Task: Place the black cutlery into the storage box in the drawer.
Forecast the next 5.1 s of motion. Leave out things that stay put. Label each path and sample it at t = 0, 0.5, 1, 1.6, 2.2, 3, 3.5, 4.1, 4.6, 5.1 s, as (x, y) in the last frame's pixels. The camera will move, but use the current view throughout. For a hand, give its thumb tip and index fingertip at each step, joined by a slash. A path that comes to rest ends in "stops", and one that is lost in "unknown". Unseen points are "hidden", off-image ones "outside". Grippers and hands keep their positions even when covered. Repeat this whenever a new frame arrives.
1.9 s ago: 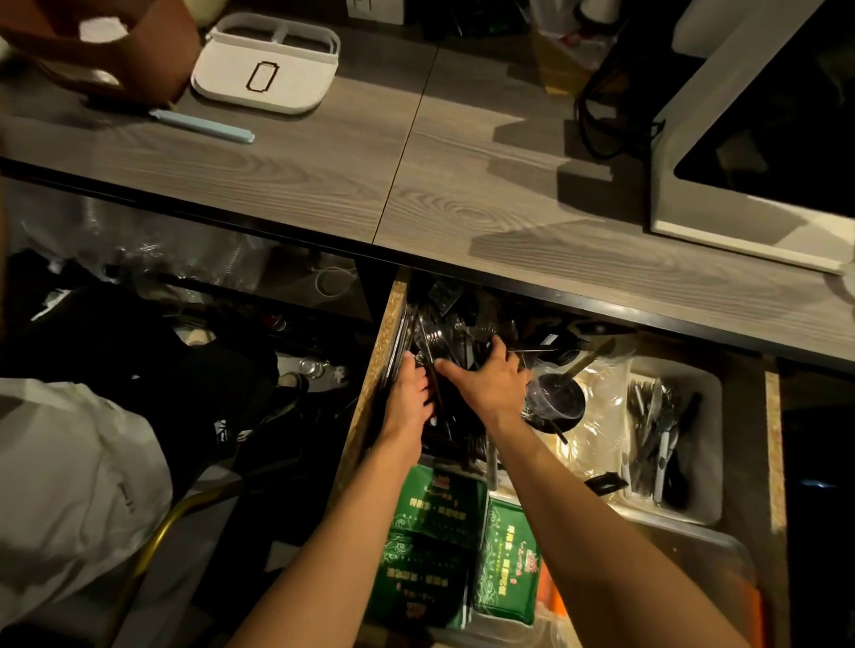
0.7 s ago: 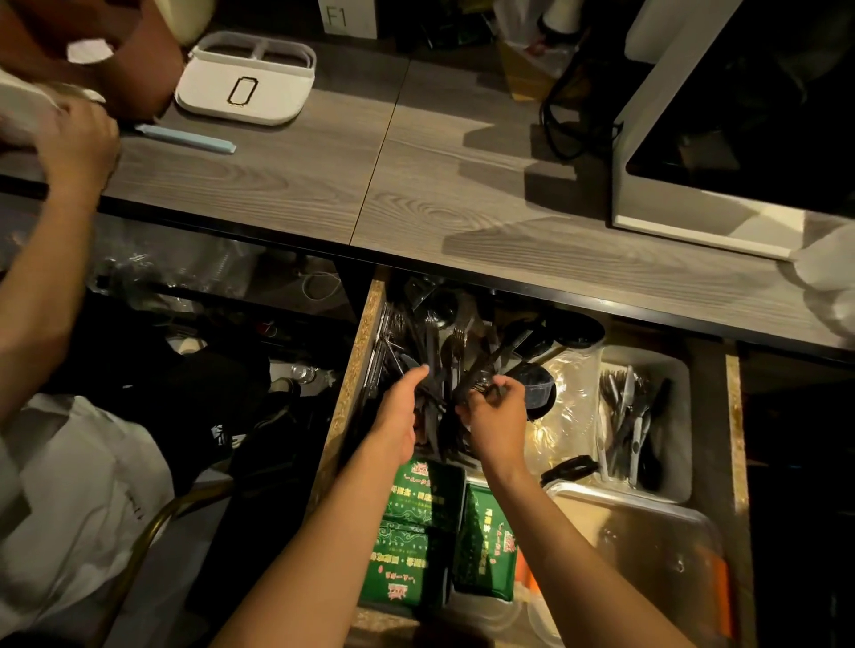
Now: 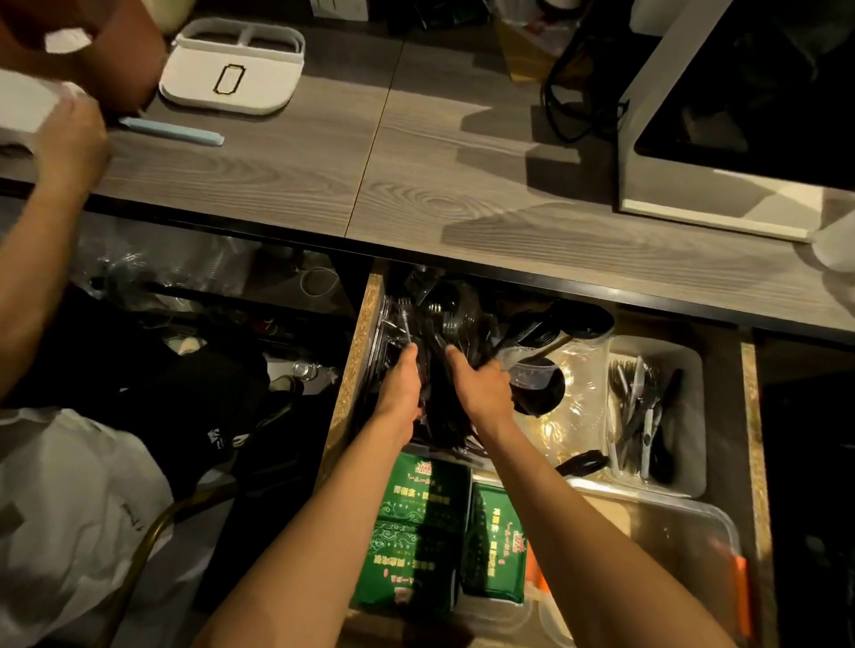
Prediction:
bunch of black plastic cutlery: (444, 363) (446, 352) (464, 359) (496, 375) (578, 413) (635, 465) (656, 466) (551, 406) (600, 435) (577, 460)
left hand: (414, 342)/(422, 358) (432, 347)/(457, 356) (449, 361)/(465, 358) (461, 370)/(478, 377) (516, 356)/(535, 378) (618, 365)/(630, 396) (647, 360)/(642, 389) (531, 329)/(540, 365) (630, 349)/(615, 369) (622, 376)/(610, 410)
right hand: (450, 345)/(486, 363) (439, 320)/(442, 338) (445, 357)/(445, 368) (487, 377)/(488, 377) (581, 442)/(585, 447) (663, 515)/(619, 496) (656, 493)/(645, 475) (744, 400)/(730, 448) (769, 292)/(724, 286) (753, 354)/(715, 348)

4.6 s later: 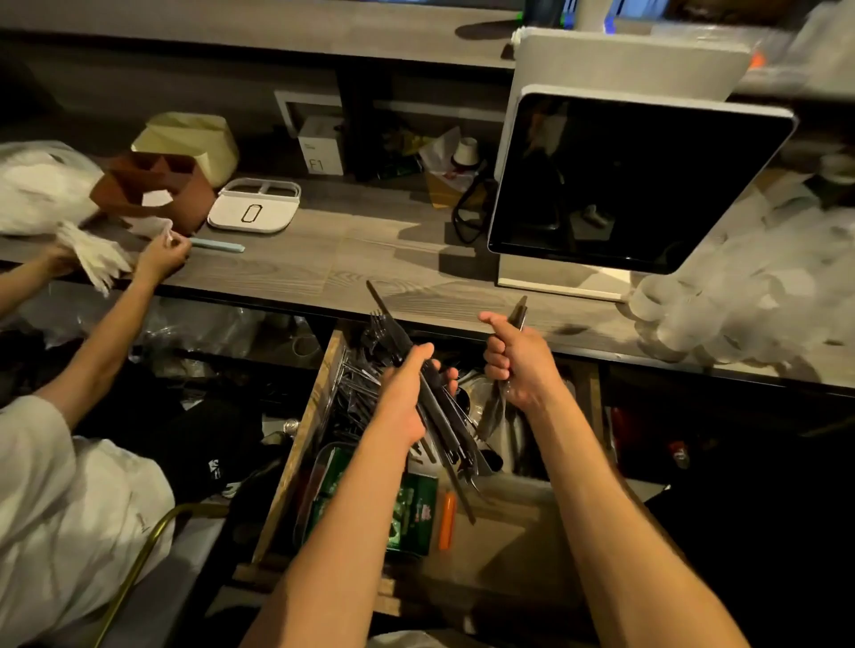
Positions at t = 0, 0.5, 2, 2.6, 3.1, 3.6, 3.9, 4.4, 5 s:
bunch of black plastic cutlery: (430, 397) (406, 402) (507, 422) (487, 457) (517, 449) (525, 453) (523, 465) (502, 445) (489, 417)
left hand: (440, 348)/(439, 362) (424, 356)/(420, 374) (523, 416)/(524, 427) (497, 419)/(487, 430) (525, 400)/(527, 401) (556, 412)/(560, 422) (558, 433)/(566, 433) (510, 396)/(511, 395) (457, 363)/(458, 368)
right hand: (493, 316)/(478, 315) (474, 341)/(459, 339) (558, 400)/(563, 427) (553, 441)/(546, 444) (551, 385)/(521, 395) (538, 356)/(532, 365) (569, 343)/(555, 337) (562, 347)/(556, 350) (570, 417)/(555, 427)

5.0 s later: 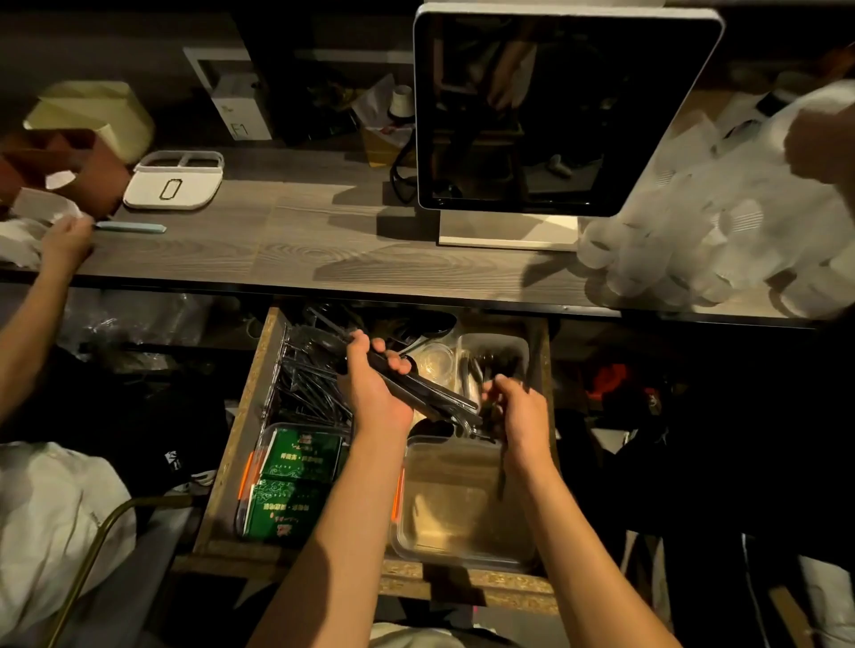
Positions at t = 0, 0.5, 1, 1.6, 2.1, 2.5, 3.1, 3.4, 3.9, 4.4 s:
bunch of black plastic cutlery: (407, 383) (422, 388) (415, 388) (440, 392) (440, 394) (433, 388) (447, 399) (424, 396) (424, 405) (449, 402)
left hand: (370, 330)/(371, 334) (413, 346)/(391, 339) (423, 358)/(436, 357) (462, 386)/(449, 381) (464, 387)/(459, 379) (457, 382)/(454, 379) (460, 394)/(457, 389) (448, 396)/(463, 398) (425, 377)/(438, 407) (447, 385)/(453, 398)
right hand: (497, 375)/(481, 387) (490, 381)/(477, 381) (512, 367)/(495, 383) (452, 361)/(455, 372) (495, 343)/(478, 349) (476, 360)/(476, 375) (468, 371)/(466, 380) (492, 361)/(490, 381) (440, 373)/(444, 389) (442, 372)/(445, 395)

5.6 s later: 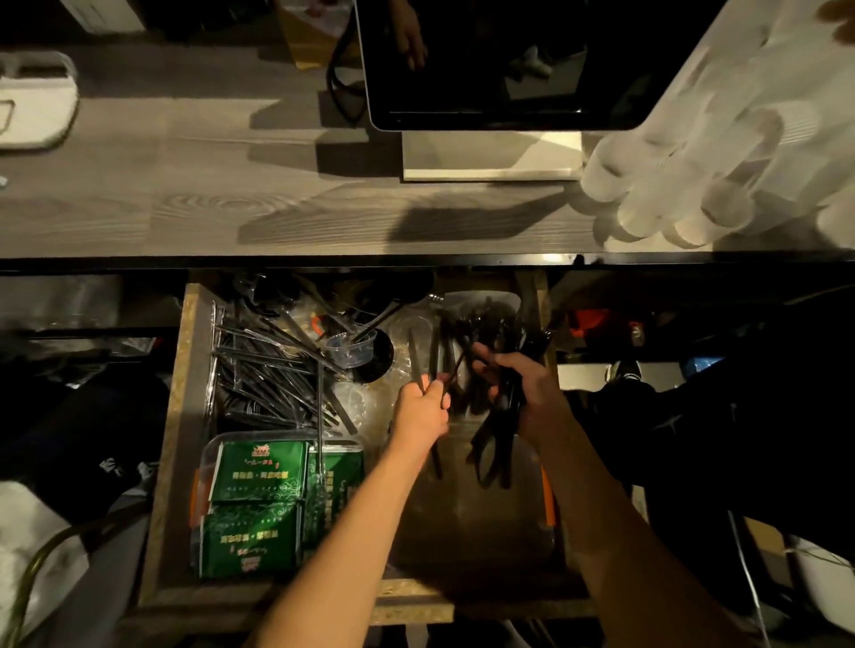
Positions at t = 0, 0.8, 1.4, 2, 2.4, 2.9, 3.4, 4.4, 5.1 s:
bunch of black plastic cutlery: (505, 398) (499, 396) (487, 396) (487, 371) (478, 367) (472, 358) (449, 401) (480, 378) (498, 343)
left hand: (438, 384)/(446, 392) (436, 390)/(458, 412) (442, 351)/(477, 385) (436, 423)/(443, 409) (399, 411)/(410, 398) (400, 389)/(434, 398) (378, 311)/(385, 300) (403, 322)/(410, 305) (396, 359)/(442, 364)
right hand: (492, 360)/(478, 352) (485, 352)/(483, 351) (457, 362)/(459, 360) (476, 333)/(509, 325) (460, 345)/(458, 348) (435, 354)/(440, 354) (412, 428)/(420, 431) (451, 373)/(454, 377) (473, 324)/(484, 333)

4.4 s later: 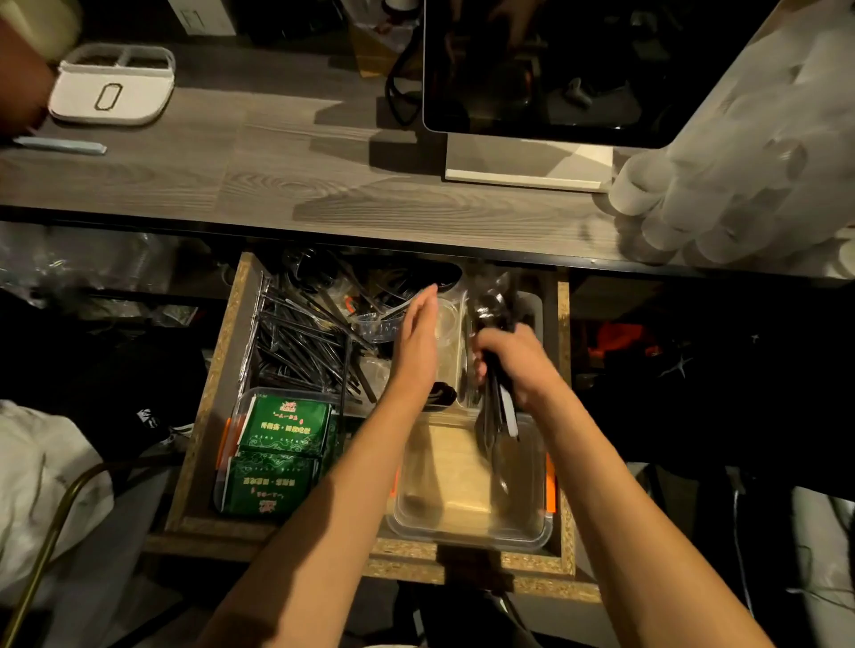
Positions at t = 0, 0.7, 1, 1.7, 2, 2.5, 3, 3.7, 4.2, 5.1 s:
bunch of black plastic cutlery: (496, 361) (517, 330) (523, 337) (503, 361) (505, 345) (493, 350) (498, 342) stops
bunch of wrapped black straws: (302, 342) (302, 342) (302, 342) (302, 342) (302, 342) (302, 342) (302, 342) (294, 339) (298, 329) (317, 320)
left hand: (433, 293)/(440, 284) (423, 329)/(463, 341) (456, 345)/(470, 354) (464, 342)/(477, 354) (478, 316)/(482, 328) (478, 325)/(480, 340) (370, 317)/(392, 319) (238, 322)/(253, 348) (248, 316)/(275, 337) (273, 276)/(297, 288)
right hand: (471, 346)/(474, 348) (496, 300)/(505, 306) (492, 314)/(506, 312) (483, 349)/(484, 358) (485, 324)/(486, 325) (501, 323)/(499, 330) (412, 322)/(396, 323) (281, 342)/(328, 298) (273, 349)/(321, 314) (303, 341)/(306, 308)

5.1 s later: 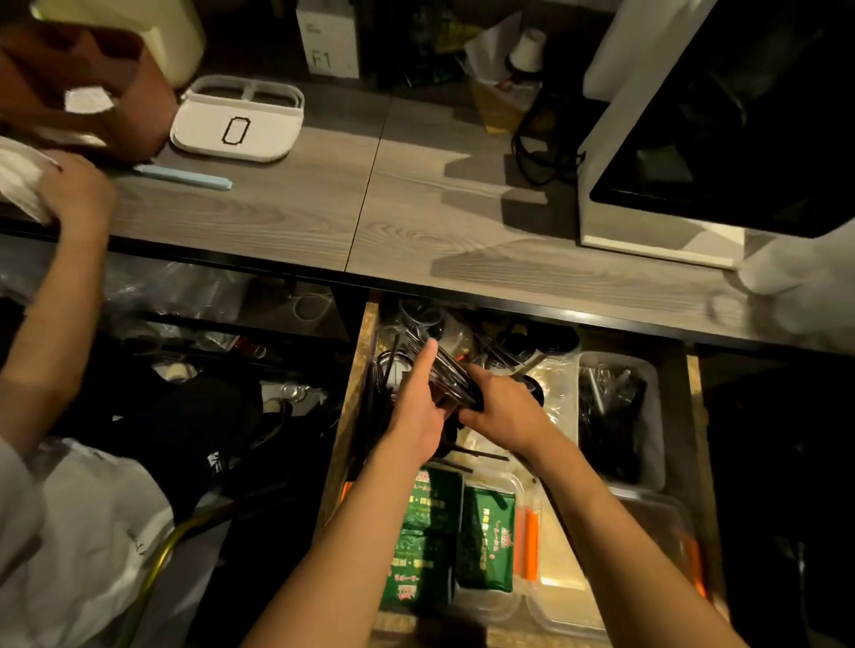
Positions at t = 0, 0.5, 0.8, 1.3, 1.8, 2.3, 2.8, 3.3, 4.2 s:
bunch of wrapped black straws: (461, 385) (537, 416) (593, 424) (655, 429) (632, 426) (590, 416) (517, 397) (573, 448) (598, 454)
left hand: (440, 343)/(452, 352) (470, 354)/(495, 364) (532, 396)/(547, 392) (540, 402)/(553, 401) (646, 354)/(614, 369) (611, 369)/(556, 380) (509, 344)/(507, 353) (613, 387)/(603, 400) (667, 421)/(646, 414)
right hand: (458, 411)/(455, 372) (535, 438)/(519, 408) (586, 451)/(578, 430) (647, 437)/(651, 428) (636, 440)/(638, 434) (604, 443)/(583, 399) (636, 386)/(623, 417) (730, 283)/(721, 308) (715, 314)/(694, 319)

